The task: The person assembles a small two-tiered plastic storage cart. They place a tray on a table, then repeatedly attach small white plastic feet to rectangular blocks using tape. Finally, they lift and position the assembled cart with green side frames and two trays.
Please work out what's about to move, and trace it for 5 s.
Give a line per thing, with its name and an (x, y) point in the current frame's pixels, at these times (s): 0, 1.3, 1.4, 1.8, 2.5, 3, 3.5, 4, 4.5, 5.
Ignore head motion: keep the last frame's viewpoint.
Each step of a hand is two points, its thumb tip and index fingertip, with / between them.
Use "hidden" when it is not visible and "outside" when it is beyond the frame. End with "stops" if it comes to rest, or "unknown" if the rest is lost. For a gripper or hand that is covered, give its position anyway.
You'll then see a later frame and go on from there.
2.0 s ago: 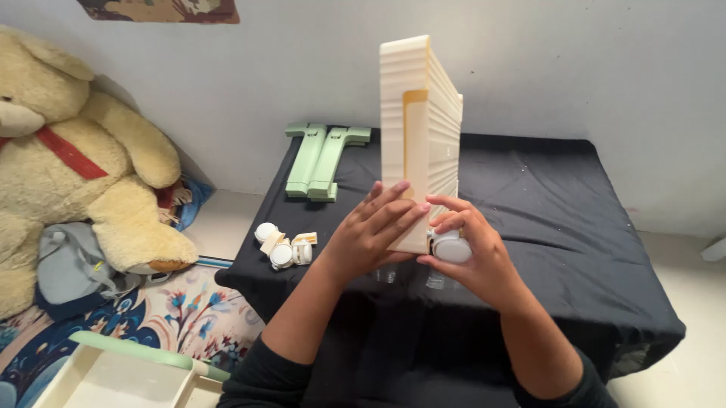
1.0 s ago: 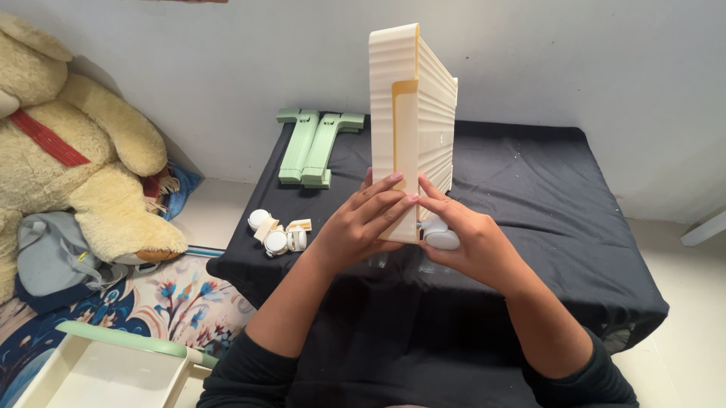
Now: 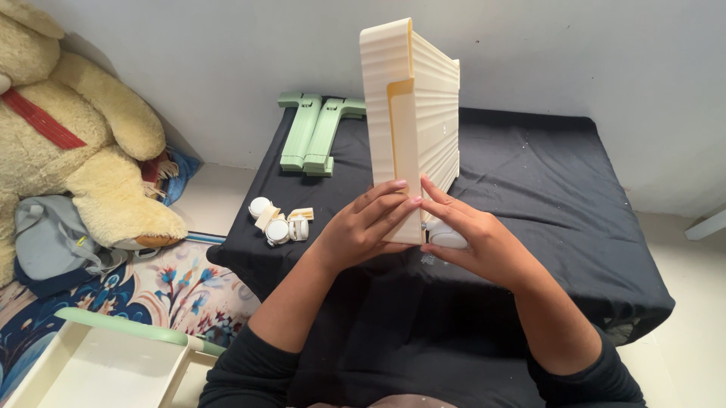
cream plastic tray: (410, 127) (410, 122) (409, 129) (415, 156) (452, 186) (463, 192) stops
white caster wheel: (445, 235) (461, 235) (465, 236) (482, 230) (501, 241) (447, 255) (315, 206) (288, 213) stops
cream rectangular mounting block: hidden (429, 223) (434, 222) (457, 213) (484, 220) (425, 238) (302, 188) (273, 207) hidden hidden
left hand: (412, 248)/(417, 196) (403, 240)/(410, 190) (406, 244)/(410, 193) (415, 261)/(412, 228) (439, 259)/(408, 227) (431, 279)/(409, 240) (270, 243)/(251, 227) (268, 230)/(257, 214) (262, 230)/(251, 215) (435, 289)/(433, 260)
right hand: (425, 253)/(413, 198) (434, 253)/(436, 203) (436, 251)/(443, 200) (453, 241)/(467, 194) (480, 242)/(498, 209) (429, 259)/(437, 225) (312, 213)/(319, 188) (285, 219)/(285, 201) (300, 223)/(299, 200) (442, 263)/(444, 242)

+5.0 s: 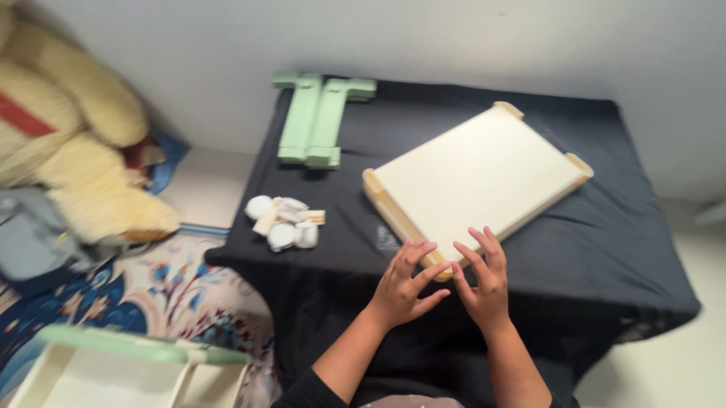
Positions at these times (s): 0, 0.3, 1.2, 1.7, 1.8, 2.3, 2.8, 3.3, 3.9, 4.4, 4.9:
cream plastic tray: (476, 185) (471, 187) (467, 199) (465, 201) (465, 200) (497, 211) (516, 215) (494, 180) (481, 164) (486, 177) (490, 150)
left hand: (445, 291)/(445, 264) (448, 281)/(451, 262) (393, 259)/(405, 255) (412, 281)/(404, 259) (412, 278)/(404, 258) (410, 254)/(388, 214) (416, 225)/(393, 180) (382, 210)/(357, 180) (387, 167)/(376, 147) (417, 194)/(409, 174) (444, 192)/(474, 176)
right hand: (453, 264)/(455, 244) (460, 276)/(466, 244) (528, 254)/(563, 216) (544, 246)/(557, 207) (544, 244)/(561, 208) (590, 239)/(621, 204) (630, 230)/(659, 202) (559, 225)/(621, 206) (574, 213)/(563, 186) (559, 217)/(576, 198) (543, 196)/(538, 187)

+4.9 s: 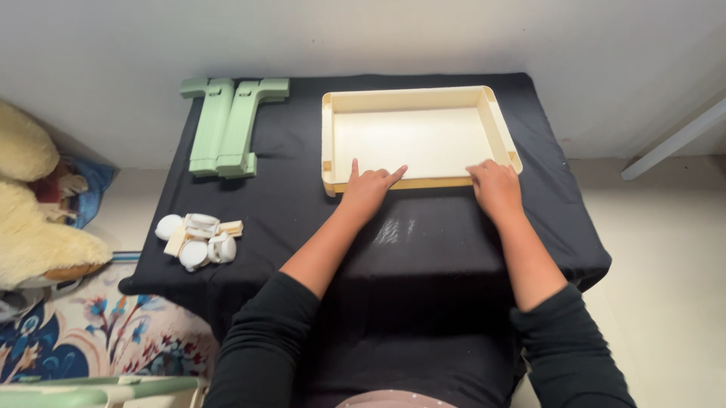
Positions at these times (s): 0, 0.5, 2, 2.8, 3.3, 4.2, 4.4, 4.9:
cream plastic tray: (416, 137) (430, 120) stops
white caster wheel: (201, 224) (201, 224) (182, 234) (263, 202) (273, 193) (273, 193) (273, 193) (314, 208)
cream rectangular mounting block: hidden hidden hidden (233, 207) (263, 213) (263, 213) (272, 216) (300, 227)
white caster with cream block: (171, 231) (171, 231) (155, 240) (268, 222) (366, 214) (394, 215) stops
white caster with cream block: (193, 254) (193, 254) (171, 265) (266, 250) (369, 240) (383, 258) stops
white caster with cream block: (223, 246) (223, 246) (205, 258) (282, 245) (386, 238) (414, 249) stops
left hand: (376, 185)/(404, 165) (382, 168)/(406, 150) (155, 234)/(149, 215) (257, 211)/(273, 202) (348, 201)/(370, 195) (249, 200)/(253, 185) (272, 204)/(258, 186) (311, 231)/(306, 198)
right hand: (474, 177)/(467, 168) (462, 170)/(462, 164) (213, 285)/(195, 220) (277, 262)/(280, 198) (364, 261)/(382, 193) (311, 223)/(306, 204) (283, 188)/(285, 172) (308, 218)/(315, 198)

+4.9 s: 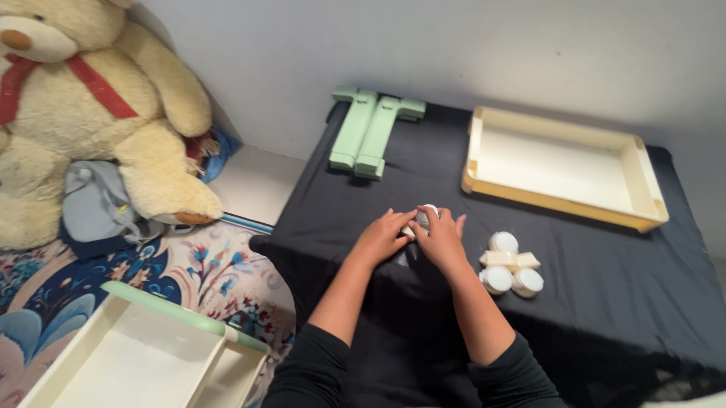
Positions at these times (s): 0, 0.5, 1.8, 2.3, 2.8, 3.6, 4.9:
white caster wheel: (425, 215) (479, 244) (474, 257) (466, 247) (484, 256) (486, 266) (506, 306)
cream rectangular mounting block: (408, 229) (471, 264) (496, 260) (487, 247) (494, 247) (476, 248) (486, 280)
white caster with cream block: (501, 247) (501, 247) (501, 247) (518, 235) (543, 228) stops
white caster with cream block: (497, 278) (497, 278) (528, 267) (548, 261) stops
white caster with cream block: (526, 280) hidden (554, 257) (569, 267) stops
left hand: (411, 236)/(417, 205) (466, 274)/(465, 242) (484, 265)/(470, 242) (474, 252)/(470, 236) (471, 250)/(477, 237) (486, 245)/(470, 243) (496, 273)/(489, 276)
right hand: (410, 223)/(419, 207) (478, 251)/(492, 227) (504, 277)/(538, 247) (481, 273)/(501, 246) (486, 261)/(489, 237) (467, 263)/(487, 254) (482, 309)/(494, 287)

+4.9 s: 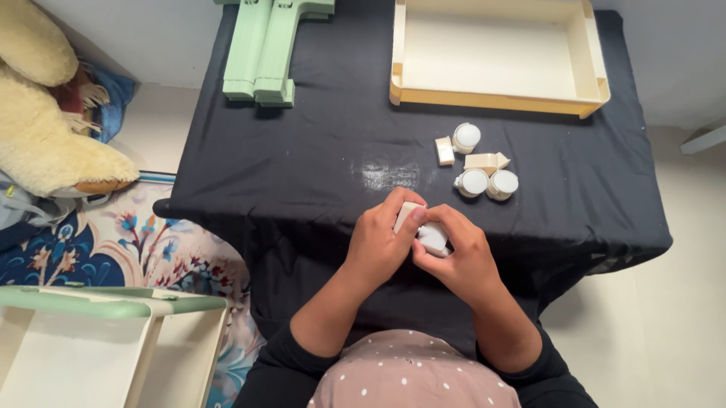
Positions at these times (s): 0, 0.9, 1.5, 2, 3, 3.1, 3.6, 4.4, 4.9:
white caster wheel: (432, 239) (457, 270) (457, 279) (454, 278) (445, 263) (447, 265) (450, 263) (449, 264) (443, 264)
cream rectangular mounting block: (406, 216) (428, 253) (429, 262) (429, 260) (417, 248) stops
left hand: (420, 205)/(417, 207) (431, 234)/(438, 238) (435, 242)/(443, 244) (433, 240)/(441, 243) (418, 228)/(427, 227) (420, 228)/(427, 227) (421, 226)/(430, 228) (426, 227)/(428, 226) (426, 231)/(428, 227)
right hand: (414, 243)/(423, 218) (428, 279)/(444, 238) (426, 289)/(446, 240) (425, 289)/(446, 242) (413, 279)/(430, 229) (416, 280)/(433, 232) (421, 275)/(435, 232) (418, 275)/(435, 232) (417, 270)/(442, 230)

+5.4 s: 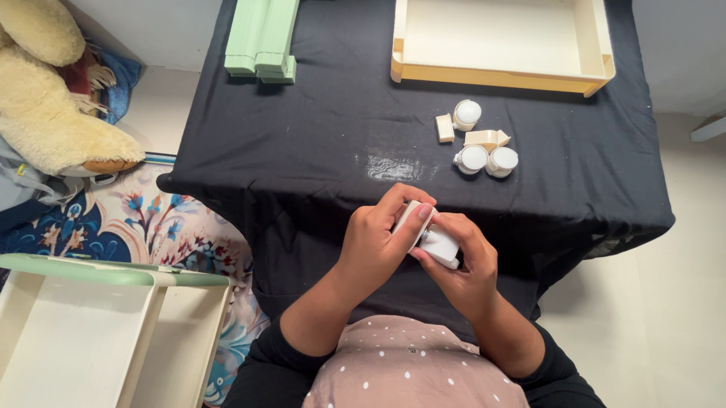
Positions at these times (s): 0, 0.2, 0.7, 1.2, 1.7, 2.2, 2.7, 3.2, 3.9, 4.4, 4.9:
white caster wheel: (440, 246) (439, 245) (439, 245) (442, 245) (441, 242) (440, 243) (441, 255) (437, 259) (443, 238) (447, 221) (374, 183)
cream rectangular mounting block: (415, 223) (414, 222) (414, 222) (412, 222) (412, 221) (422, 221) (420, 239) (418, 245) (387, 214) (405, 198) (305, 182)
left hand: (426, 207)/(427, 204) (425, 205)/(428, 202) (424, 205)/(428, 204) (423, 202)/(425, 205) (424, 202)/(423, 203) (429, 206)/(431, 199) (428, 229)/(434, 222) (428, 239)/(430, 228) (377, 198)/(404, 194) (406, 210)/(411, 173) (306, 192)/(285, 163)
right hand: (412, 250)/(433, 214) (411, 248)/(433, 213) (409, 248)/(438, 210) (410, 250)/(432, 210) (411, 245)/(430, 213) (420, 239)/(427, 218) (418, 251)/(421, 234) (416, 251)/(418, 234) (462, 230)/(437, 216) (452, 231)/(452, 187) (382, 188)/(384, 158)

